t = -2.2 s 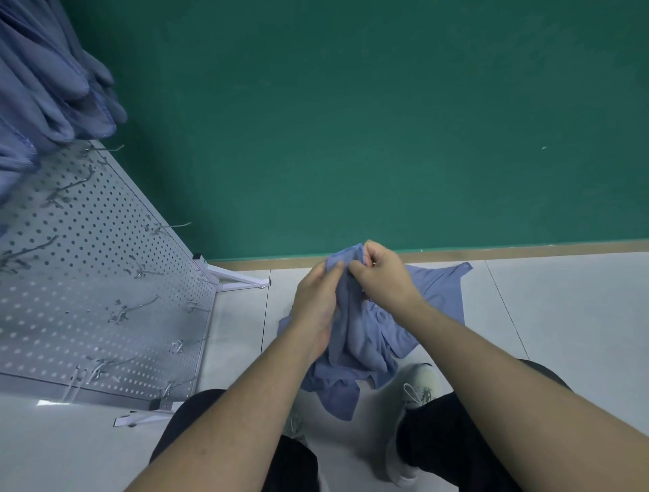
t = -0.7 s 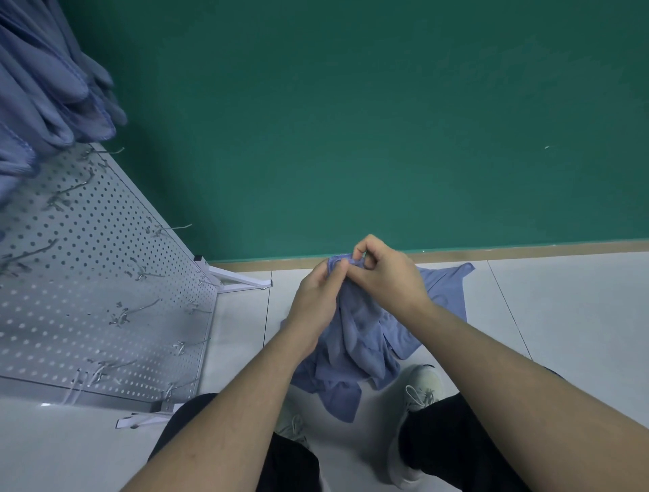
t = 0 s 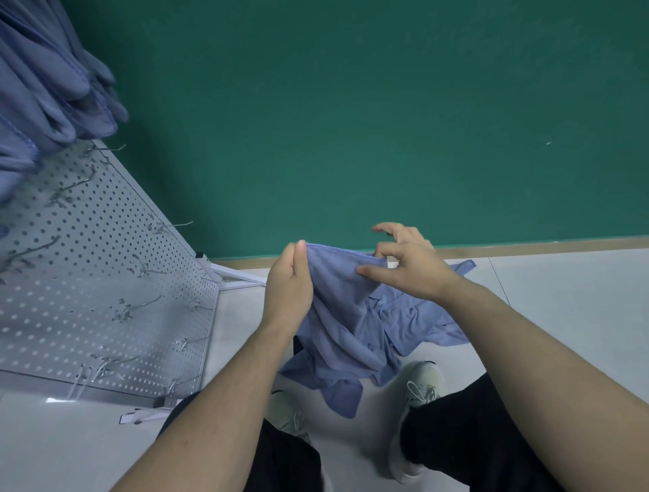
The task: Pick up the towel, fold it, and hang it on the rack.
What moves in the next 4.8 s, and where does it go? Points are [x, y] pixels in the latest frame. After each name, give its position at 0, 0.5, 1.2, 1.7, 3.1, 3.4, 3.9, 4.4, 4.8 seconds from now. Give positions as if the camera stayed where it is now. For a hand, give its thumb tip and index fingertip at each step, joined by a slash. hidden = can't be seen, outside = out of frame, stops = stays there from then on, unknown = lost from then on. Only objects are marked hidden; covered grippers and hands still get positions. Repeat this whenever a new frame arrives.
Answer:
blue towel: [340, 304] [351, 297] [367, 275] [384, 263] [399, 360] [398, 345] [382, 342] [429, 330] [434, 348]
left hand: [300, 241]/[304, 269] [294, 215]/[307, 221] [291, 158]/[320, 160] [351, 169]/[343, 158] [362, 230]/[348, 196] [372, 275]/[356, 226] [334, 238]/[354, 230] [415, 258]/[413, 227] [393, 259]/[401, 252]
right hand: [358, 272]/[382, 275] [366, 235]/[393, 233] [394, 190]/[381, 185] [439, 8]/[405, 61] [410, 219]/[375, 247] [398, 244]/[388, 250] [449, 205]/[457, 194] [506, 209]/[471, 216] [453, 196]/[479, 218]

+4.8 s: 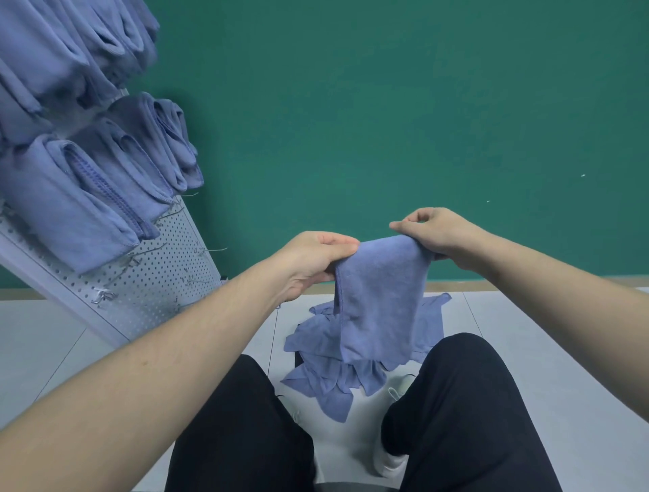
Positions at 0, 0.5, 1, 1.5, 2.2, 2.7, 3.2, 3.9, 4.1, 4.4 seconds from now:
blue towel: [379, 299] [381, 302] [360, 293] [355, 291] [347, 279] [347, 273] [362, 279] [348, 274] [352, 279] [348, 283]
left hand: [357, 250]/[361, 248] [347, 261]/[356, 263] [337, 257]/[339, 250] [334, 254]/[323, 248] [315, 209]/[317, 214] [339, 228]/[339, 229] [331, 226]/[335, 229] [330, 225]/[327, 248] [340, 229]/[348, 245] [331, 225]/[347, 232]
right hand: [388, 223]/[402, 234] [379, 265]/[396, 259] [392, 254]/[401, 257] [396, 241]/[385, 250] [358, 211]/[365, 242] [366, 212]/[364, 210] [357, 234]/[368, 219] [355, 230]/[373, 232] [350, 231]/[365, 233] [338, 234]/[346, 232]

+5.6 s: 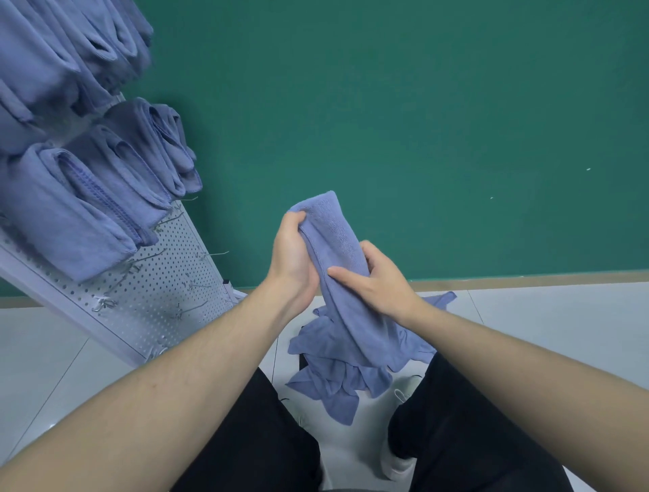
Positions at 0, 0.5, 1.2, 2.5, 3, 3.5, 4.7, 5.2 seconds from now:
blue towel: [345, 266] [323, 267] [301, 270] [241, 214] [214, 197] [202, 212] [207, 220] [201, 217]
left hand: [307, 215]/[332, 223] [261, 220]/[282, 210] [245, 248]/[259, 238] [224, 207]/[223, 206] [195, 198]/[190, 184] [180, 198]/[183, 198] [216, 239]/[200, 233] [298, 273]/[299, 276]
right hand: [328, 269]/[344, 263] [340, 309]/[349, 297] [310, 267]/[311, 260] [238, 195]/[231, 190] [202, 178]/[198, 173] [188, 179]/[185, 177] [227, 230]/[231, 224] [311, 266]/[312, 262]

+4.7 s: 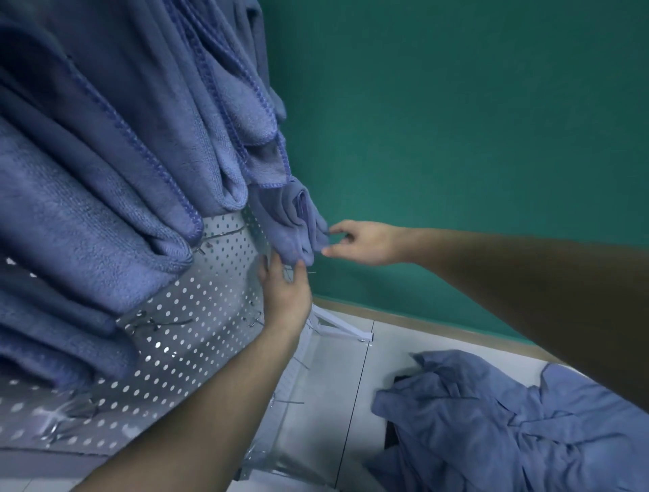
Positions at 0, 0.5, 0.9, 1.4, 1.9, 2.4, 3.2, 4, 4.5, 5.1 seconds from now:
blue towel with logo: [451, 416] [451, 416] [451, 416] [461, 428] [478, 436] [508, 454] outside outside outside outside
left hand: [300, 261]/[279, 243] [439, 360]/[437, 361] [457, 391]/[459, 392] [456, 426]/[452, 425] [536, 427]/[503, 363] [529, 432]/[533, 429] outside unknown
right hand: [321, 252]/[328, 235] [468, 353]/[462, 334] unknown

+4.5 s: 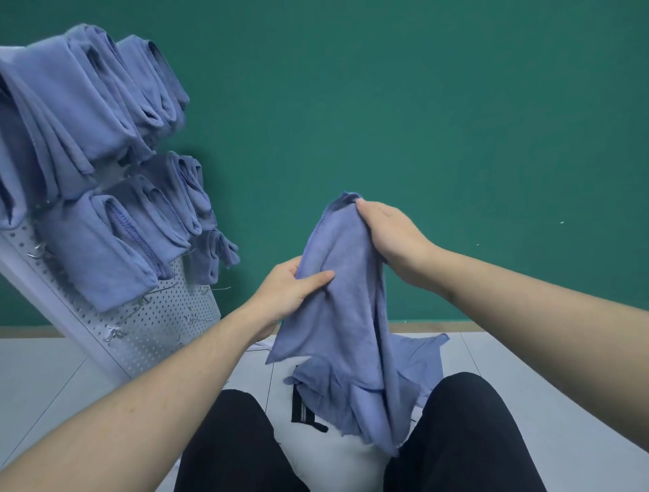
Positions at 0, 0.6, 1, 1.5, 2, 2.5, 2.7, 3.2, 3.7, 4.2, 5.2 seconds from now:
blue towel with logo: [343, 304] [356, 293] [374, 304] [345, 324] [344, 355] [334, 374] [331, 380] [338, 402] [337, 380] [338, 369] [348, 361]
left hand: [332, 272]/[331, 269] [316, 277]/[310, 285] [281, 278]/[285, 283] [264, 270]/[276, 276] [280, 288]/[282, 291] [327, 304]/[332, 301] [330, 310]/[336, 306] [339, 322]/[345, 318] [323, 311]/[338, 321] [307, 300]/[321, 313] [299, 285]/[317, 301]
right hand: [357, 202]/[342, 219] [386, 184]/[386, 199] [401, 197]/[403, 208] [408, 237]/[406, 242] [389, 276]/[399, 272] [339, 301]/[346, 308] [334, 308]/[335, 315] [333, 332]/[319, 329] [336, 335]/[343, 312] [357, 345]/[384, 342] [373, 285]/[380, 296]

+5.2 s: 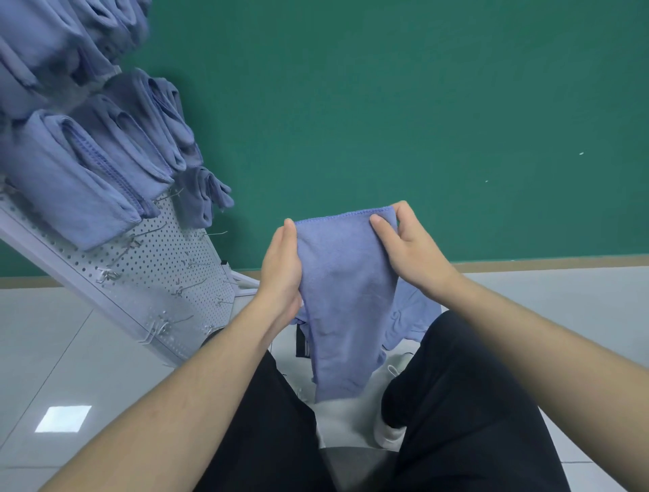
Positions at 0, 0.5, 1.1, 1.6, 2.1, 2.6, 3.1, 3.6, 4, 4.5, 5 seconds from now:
blue towel with logo: [347, 294] [375, 297] [351, 298] [376, 306] [340, 310] [370, 294] [349, 313] [374, 295] [350, 299] [361, 294] [371, 305]
left hand: [294, 218]/[314, 236] [349, 272]/[368, 253] [346, 265]/[309, 217] [361, 288]/[363, 261] [331, 262]/[320, 234] [354, 280]/[356, 248] [329, 263]/[330, 237] [351, 283]/[345, 246] [334, 259]/[334, 254] [331, 265]/[331, 239] [337, 275]/[347, 256]
right hand: [374, 215]/[382, 228] [385, 213]/[390, 226] [374, 258]/[365, 255] [383, 246]/[390, 251] [362, 265]/[350, 254] [383, 237]/[378, 228] [374, 265]/[364, 258] [384, 247]/[384, 242] [375, 265]/[368, 250] [377, 262]/[369, 240] [386, 277]/[381, 259]

